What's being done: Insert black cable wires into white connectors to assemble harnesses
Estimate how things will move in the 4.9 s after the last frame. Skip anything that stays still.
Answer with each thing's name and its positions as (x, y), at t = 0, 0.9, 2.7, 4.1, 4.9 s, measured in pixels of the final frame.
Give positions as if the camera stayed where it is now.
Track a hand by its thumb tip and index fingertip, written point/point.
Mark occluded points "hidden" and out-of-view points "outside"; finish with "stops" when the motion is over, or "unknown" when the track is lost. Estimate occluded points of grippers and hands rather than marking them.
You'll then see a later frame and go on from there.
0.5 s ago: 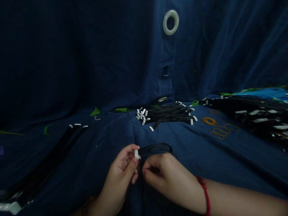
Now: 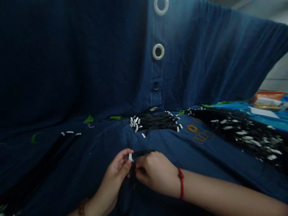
looped black wire bundle with white connectors: (134, 160) (130, 164) (137, 173) (131, 165) (131, 165)
left hand: (134, 158)/(132, 151) (127, 164)/(125, 153) (134, 175)/(136, 167) (131, 165)/(128, 155) (129, 163)/(126, 153)
right hand: (139, 170)/(140, 175) (179, 127)/(173, 123) (147, 183)/(143, 193) (149, 180)/(136, 182) (166, 135)/(169, 142)

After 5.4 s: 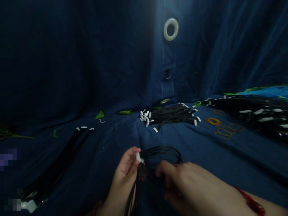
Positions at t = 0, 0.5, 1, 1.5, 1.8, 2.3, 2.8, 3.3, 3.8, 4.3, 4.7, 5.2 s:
looped black wire bundle with white connectors: (145, 163) (146, 162) (148, 166) (150, 172) (150, 171) (151, 172) (153, 173) (154, 179) (154, 166) (145, 162) (146, 165) (147, 165)
left hand: (143, 161)/(139, 150) (144, 158)/(140, 150) (142, 167)/(140, 158) (144, 172)/(144, 164) (145, 173)/(145, 164) (145, 175)/(146, 167) (146, 177)/(150, 169) (151, 181)/(153, 173) (152, 169)/(152, 161) (142, 160)/(139, 149) (143, 160)/(143, 151) (146, 162)/(143, 150)
right hand: (178, 190)/(160, 179) (195, 125)/(192, 129) (170, 173)/(163, 180) (173, 177)/(166, 186) (171, 175)/(167, 186) (169, 178)/(169, 191) (168, 176)/(165, 191) (170, 182)/(165, 196) (172, 176)/(165, 178) unknown

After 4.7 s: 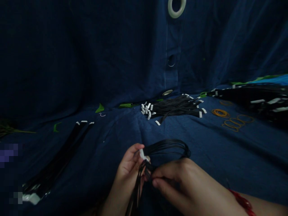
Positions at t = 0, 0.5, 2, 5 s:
right hand: (160, 180)/(155, 194) (159, 174)/(157, 191) (164, 178)/(157, 184) (180, 184)/(176, 197)

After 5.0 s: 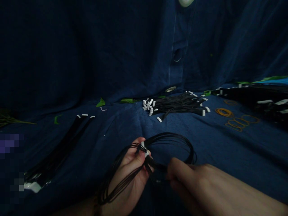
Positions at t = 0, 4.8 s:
right hand: (181, 180)/(177, 193) (171, 182)/(161, 185)

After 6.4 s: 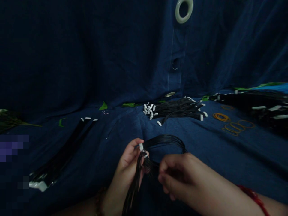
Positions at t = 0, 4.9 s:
looped black wire bundle with white connectors: (148, 154) (143, 147)
left hand: (147, 151)/(142, 142) (141, 144)/(137, 135)

